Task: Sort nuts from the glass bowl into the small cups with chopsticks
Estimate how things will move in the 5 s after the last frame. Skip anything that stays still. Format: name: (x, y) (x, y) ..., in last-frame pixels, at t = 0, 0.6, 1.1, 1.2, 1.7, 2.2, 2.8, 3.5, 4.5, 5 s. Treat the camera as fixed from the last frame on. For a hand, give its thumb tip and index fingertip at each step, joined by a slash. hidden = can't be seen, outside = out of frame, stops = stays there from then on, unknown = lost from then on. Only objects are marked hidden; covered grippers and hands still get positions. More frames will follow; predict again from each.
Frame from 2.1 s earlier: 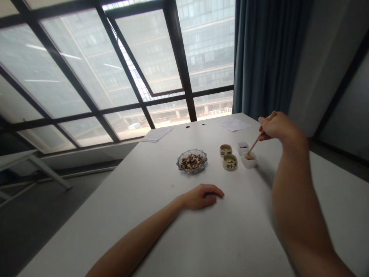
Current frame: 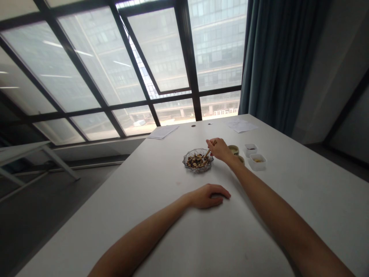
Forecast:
pair of wooden chopsticks: (210, 150) (239, 128) (272, 126) (271, 127) (259, 124) (238, 127) (213, 144) (210, 149) (223, 135) (248, 131)
right hand: (205, 141)/(210, 150) (239, 114)/(238, 124) (274, 116)/(270, 122) (273, 117)/(269, 123) (260, 112)/(257, 119) (236, 113)/(237, 122) (208, 137)/(213, 144) (205, 142)/(210, 152) (222, 121)/(222, 133) unknown

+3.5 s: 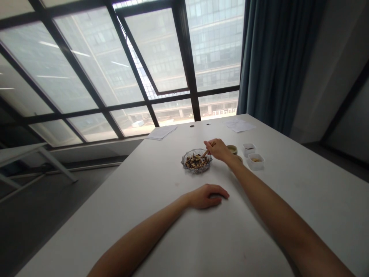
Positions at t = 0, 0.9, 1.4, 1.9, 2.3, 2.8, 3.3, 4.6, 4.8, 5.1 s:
pair of wooden chopsticks: (209, 149) (221, 135) (246, 131) (268, 127) (258, 123) (234, 127) (213, 147) (227, 136) (255, 130) (269, 134)
small tan nut: hidden hidden hidden hidden hidden hidden hidden (215, 147) (237, 145) (254, 154)
right hand: (204, 142)/(208, 152) (220, 121)/(220, 134) unknown

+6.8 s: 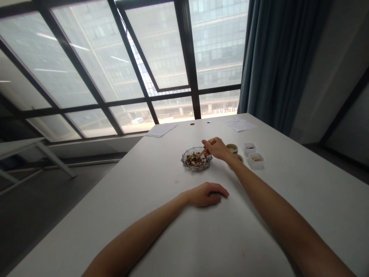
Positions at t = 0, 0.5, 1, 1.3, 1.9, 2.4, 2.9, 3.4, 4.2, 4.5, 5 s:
pair of wooden chopsticks: (206, 148) (206, 149) (208, 148) (219, 137) (245, 142) (227, 131) (203, 149) stops
right hand: (200, 141)/(204, 150) (200, 141)/(204, 150) (202, 138)/(205, 148) (214, 125)/(217, 136) (233, 131)/(240, 138) (222, 118)/(223, 130) (199, 142)/(201, 150) (200, 143)/(202, 152) (202, 141)/(203, 149) (202, 141)/(204, 150) (204, 139)/(205, 149)

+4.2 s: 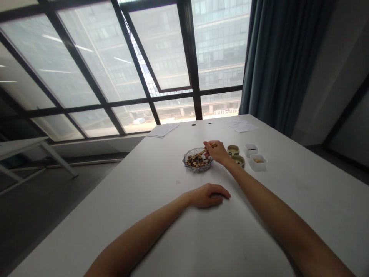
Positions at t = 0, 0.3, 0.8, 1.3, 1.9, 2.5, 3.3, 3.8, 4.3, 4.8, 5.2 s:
pair of wooden chopsticks: (205, 151) (206, 151) (207, 150) (207, 150) (207, 151) (207, 150) (248, 138) (222, 139) (214, 149) (215, 148) (223, 138)
right hand: (203, 142)/(205, 150) (203, 142)/(205, 150) (205, 140)/(206, 149) (203, 140)/(206, 149) (203, 143)/(205, 152) (204, 141)/(207, 150) (240, 124)/(245, 133) (217, 128)/(220, 138) (207, 141)/(212, 148) (212, 136)/(215, 145) (221, 124)/(223, 133)

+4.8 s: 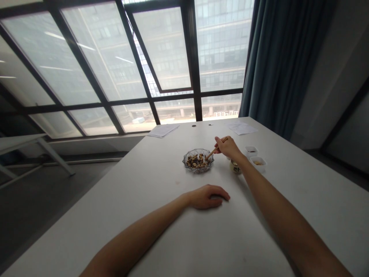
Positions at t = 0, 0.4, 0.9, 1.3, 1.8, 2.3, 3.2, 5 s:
pair of wooden chopsticks: (216, 149) (224, 139) (251, 140) (249, 140) (255, 143) (253, 141) (210, 150) (227, 137)
right hand: (213, 137)/(215, 146) (222, 125)/(224, 135) (243, 124)/(249, 132) (240, 125)/(246, 134) (243, 130)/(250, 137) (243, 128)/(250, 135) (204, 141)/(209, 151) (222, 125)/(224, 136)

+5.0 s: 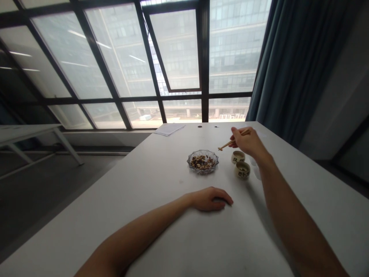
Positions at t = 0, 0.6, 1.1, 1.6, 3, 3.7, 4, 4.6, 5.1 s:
pair of wooden chopsticks: (234, 140) (282, 142) (261, 135) (223, 148) (249, 137) (280, 143) (267, 133) (231, 141) (211, 154)
right hand: (230, 128)/(231, 139) (275, 126)/(279, 136) (257, 121)/(257, 131) (218, 136)/(220, 146) (245, 122)/(247, 134) (273, 128)/(276, 136) (263, 119)/(263, 129) (224, 130)/(225, 140) (204, 148)/(208, 157)

